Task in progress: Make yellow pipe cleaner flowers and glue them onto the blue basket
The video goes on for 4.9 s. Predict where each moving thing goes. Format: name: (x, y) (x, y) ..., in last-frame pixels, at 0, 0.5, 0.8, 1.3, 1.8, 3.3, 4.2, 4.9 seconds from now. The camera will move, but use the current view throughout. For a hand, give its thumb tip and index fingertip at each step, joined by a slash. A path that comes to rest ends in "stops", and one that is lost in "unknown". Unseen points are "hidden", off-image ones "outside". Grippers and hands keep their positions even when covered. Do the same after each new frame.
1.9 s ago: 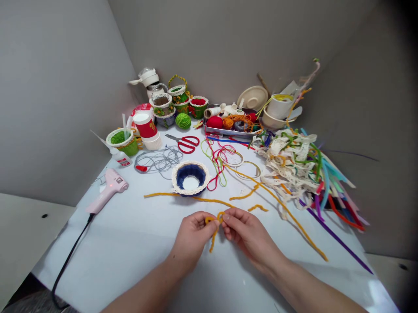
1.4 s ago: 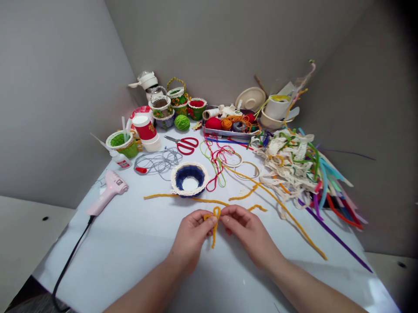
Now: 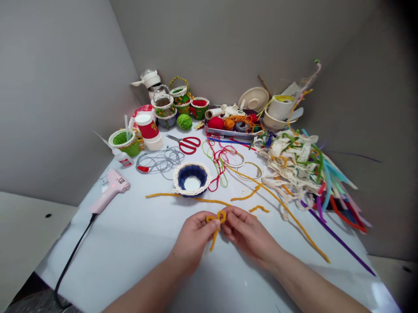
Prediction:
left hand: (221, 220)/(219, 225) (220, 221)/(218, 222) (220, 223)/(220, 226) (223, 227)/(222, 228) (217, 218)/(214, 221) (216, 215)/(212, 226) (216, 220)/(213, 221) (220, 225)/(219, 229)
right hand: (226, 214)/(223, 220) (221, 219)/(223, 224) (221, 220)/(225, 226) (221, 220)/(225, 224) (219, 227)/(221, 221) (224, 226)/(219, 223) stops

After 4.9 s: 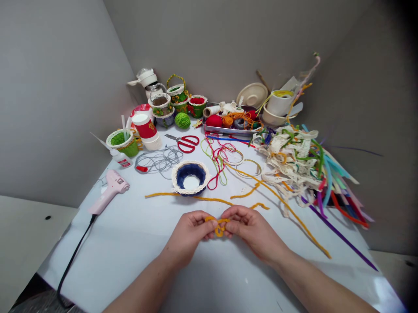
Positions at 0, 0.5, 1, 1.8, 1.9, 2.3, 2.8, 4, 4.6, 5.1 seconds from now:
looped yellow pipe cleaner flower: (219, 225) (220, 227) (220, 230) (221, 231) (221, 232) (224, 238) (223, 233) stops
left hand: (219, 223)/(219, 227) (220, 225)/(219, 230) (223, 228)/(220, 236) (223, 229)/(223, 236) (224, 231)/(224, 238) (226, 237)/(227, 245) (225, 230)/(224, 238) (223, 224)/(222, 234) (221, 223)/(217, 228) (223, 225)/(220, 231)
right hand: (223, 225)/(222, 219) (221, 229)/(223, 222) (222, 228)/(223, 225) (224, 226)/(229, 232) (227, 227)/(231, 234) (227, 232)/(235, 236) (229, 225)/(233, 231) (223, 230)/(222, 227) (224, 229)/(221, 220) (227, 229)/(225, 226)

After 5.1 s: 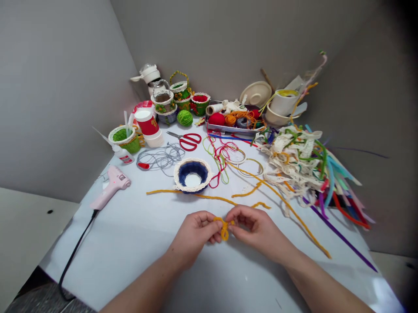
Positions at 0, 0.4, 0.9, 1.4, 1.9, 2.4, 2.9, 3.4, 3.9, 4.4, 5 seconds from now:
right hand: (229, 227)/(227, 224) (230, 228)/(225, 224) (230, 227)/(227, 230) (231, 226)/(228, 229) (234, 227)/(234, 234) (236, 224)/(232, 220) (233, 229)/(232, 228) (231, 228)/(237, 234) (227, 217)/(228, 222) (230, 222)/(233, 227) (229, 219)/(228, 225)

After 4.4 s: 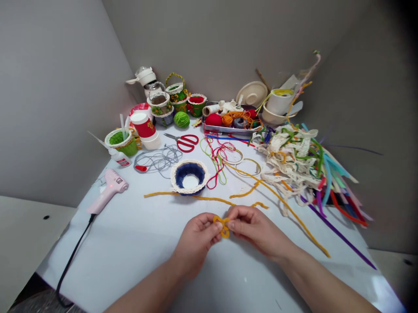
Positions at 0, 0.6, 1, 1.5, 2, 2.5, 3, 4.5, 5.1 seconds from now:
looped yellow pipe cleaner flower: (223, 225) (221, 226) (221, 227) (218, 218) (217, 221) (219, 226) (222, 216) (222, 234) (223, 240)
left hand: (225, 223)/(221, 225) (225, 224)/(221, 227) (224, 225)/(223, 227) (218, 218)/(215, 221) (221, 221)/(217, 223) (225, 225)/(221, 228) (224, 220)/(221, 220) (224, 235)/(219, 239) (219, 243)/(222, 244)
right hand: (227, 223)/(230, 228) (226, 220)/(225, 227) (227, 221)/(230, 227) (223, 218)/(222, 219) (223, 223)/(224, 228) (225, 224)/(221, 226) (226, 211)/(226, 214) (221, 228)/(223, 233) (222, 230)/(226, 236)

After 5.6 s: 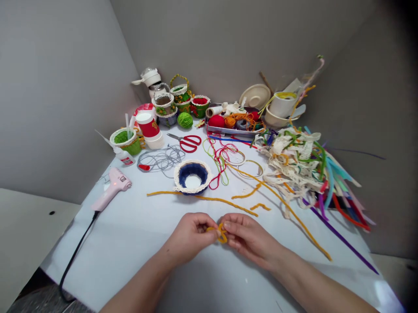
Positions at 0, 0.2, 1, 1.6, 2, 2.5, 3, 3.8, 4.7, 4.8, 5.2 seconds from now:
looped yellow pipe cleaner flower: (221, 232) (219, 230) (221, 222) (219, 222) (220, 219) (220, 225) (221, 229) (221, 228) (224, 217) stops
left hand: (218, 234)/(219, 236) (219, 232)/(218, 232) (229, 228)/(221, 225) (218, 227)/(215, 233) (222, 221)/(219, 222) (218, 216)/(216, 220) (222, 221)/(219, 228) (222, 223)/(219, 229) (225, 220)/(220, 218) (226, 222)/(222, 219) (229, 224)/(227, 225)
right hand: (223, 225)/(223, 230) (223, 222)/(223, 229) (223, 220)/(226, 224) (221, 220)/(224, 228) (222, 217)/(223, 224) (222, 221)/(226, 231) (222, 225)/(226, 232) (223, 225)/(226, 234) (233, 208)/(226, 217) (230, 211)/(226, 218) (227, 214)/(227, 219)

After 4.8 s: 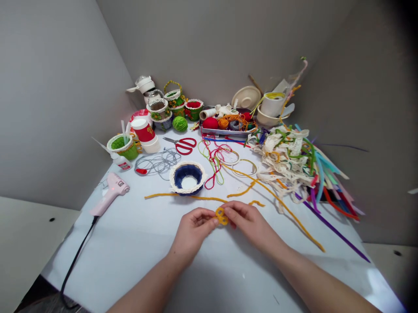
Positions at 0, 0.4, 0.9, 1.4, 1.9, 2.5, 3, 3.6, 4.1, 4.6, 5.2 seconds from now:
looped yellow pipe cleaner flower: (221, 217) (218, 216) (219, 221) (217, 221) (218, 224) (215, 219) (219, 220) (224, 246) (222, 244) (219, 222) (219, 221)
left hand: (221, 219)/(217, 217) (224, 220)/(222, 222) (223, 221)/(218, 228) (221, 222)/(217, 226) (220, 224)/(217, 229) (220, 219)/(216, 222) (224, 225)/(220, 226) (228, 244)/(222, 251) (227, 241)/(219, 249) (216, 215)/(220, 224) (219, 218)/(216, 223)
right hand: (223, 209)/(221, 215) (221, 212)/(222, 217) (222, 219)/(224, 225) (223, 216)/(224, 220) (221, 215)/(219, 220) (221, 214)/(220, 217) (219, 217)/(223, 220) (227, 236)/(228, 239) (223, 231)/(230, 236) (221, 214)/(222, 215) (220, 215)/(220, 211)

